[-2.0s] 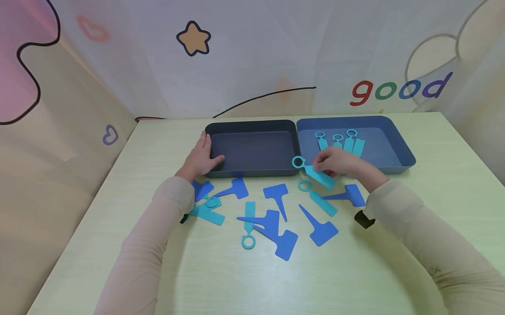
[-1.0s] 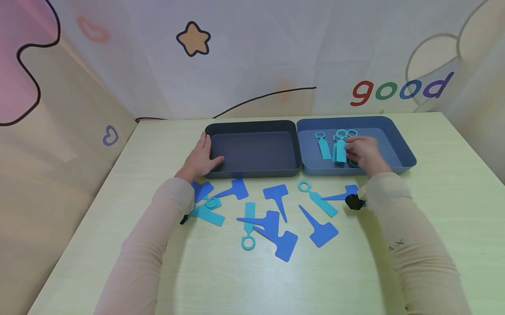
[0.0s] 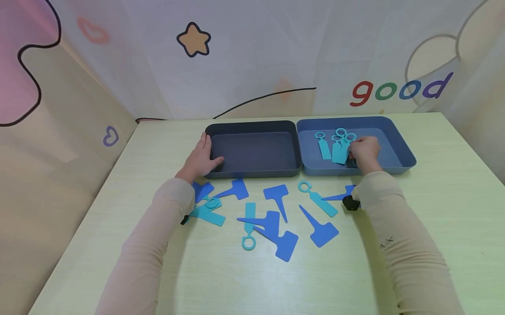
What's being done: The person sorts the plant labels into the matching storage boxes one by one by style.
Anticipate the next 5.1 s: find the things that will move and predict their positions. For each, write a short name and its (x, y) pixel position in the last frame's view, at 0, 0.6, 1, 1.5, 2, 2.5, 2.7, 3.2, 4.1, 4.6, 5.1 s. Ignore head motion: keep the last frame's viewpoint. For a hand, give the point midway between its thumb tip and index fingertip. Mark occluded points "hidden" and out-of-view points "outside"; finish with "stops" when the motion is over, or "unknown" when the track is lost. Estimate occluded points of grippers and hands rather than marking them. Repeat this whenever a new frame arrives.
right hand: (346, 148) (346, 148) (347, 145) (347, 137) (328, 140) (311, 164) (308, 175) (306, 193) (314, 196) stops

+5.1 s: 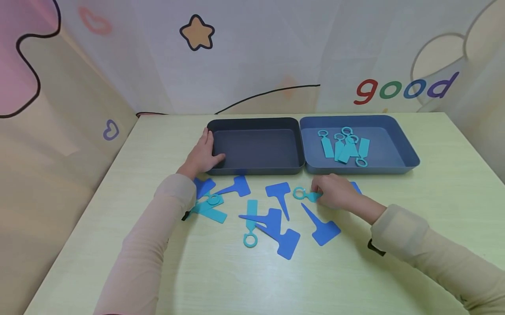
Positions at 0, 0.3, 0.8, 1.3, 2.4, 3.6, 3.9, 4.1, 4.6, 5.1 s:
teal ring-top plant label: (316, 197) (317, 201) (313, 176) (332, 141) (341, 150) (351, 152) stops
right hand: (314, 194) (315, 196) (311, 171) (330, 138) (338, 147) (343, 134) (334, 146) (327, 161) (313, 205) (313, 225)

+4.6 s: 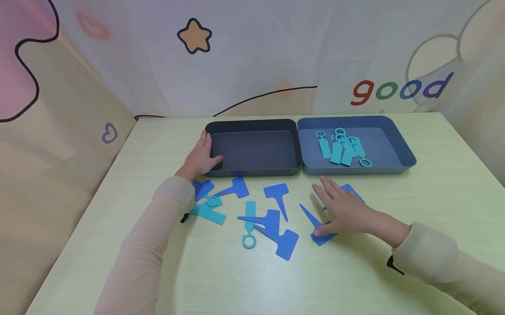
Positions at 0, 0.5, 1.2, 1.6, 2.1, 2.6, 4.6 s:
blue T-shaped plant label: (319, 227) (320, 228) (325, 226) (324, 225) (324, 216) (301, 172) (262, 154)
right hand: (311, 205) (312, 226) (319, 228) (320, 227) (323, 210) (305, 170) (273, 154)

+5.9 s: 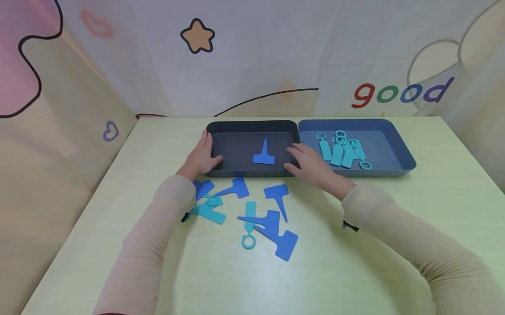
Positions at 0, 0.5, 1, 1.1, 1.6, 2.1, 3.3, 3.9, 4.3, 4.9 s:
blue T-shaped plant label: (345, 225) (345, 225) (345, 225) (345, 225) (348, 200) (349, 199) (356, 201) (331, 188) (305, 161) (268, 143)
right hand: (287, 157) (306, 179) (326, 200) (330, 201) (339, 202) (346, 198) (357, 194) (335, 180) (313, 159) (281, 144)

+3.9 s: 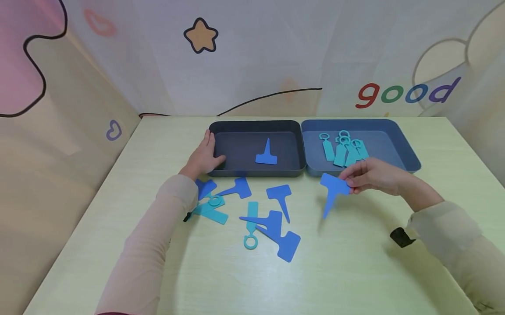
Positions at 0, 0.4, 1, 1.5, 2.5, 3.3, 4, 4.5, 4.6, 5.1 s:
blue T-shaped plant label: (334, 189) (308, 162) (271, 143) (266, 146) (264, 150) stops
right hand: (338, 181) (316, 159) (284, 144) (278, 149) (276, 153) (272, 144) (260, 192) unknown

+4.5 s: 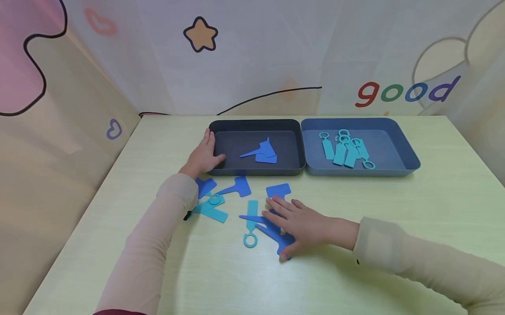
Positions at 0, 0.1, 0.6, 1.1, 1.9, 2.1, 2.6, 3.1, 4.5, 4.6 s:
blue T-shaped plant label: (284, 242) (284, 242) (283, 242) (281, 238) (280, 238) (280, 237) (281, 238) (274, 207) (266, 146) (266, 146)

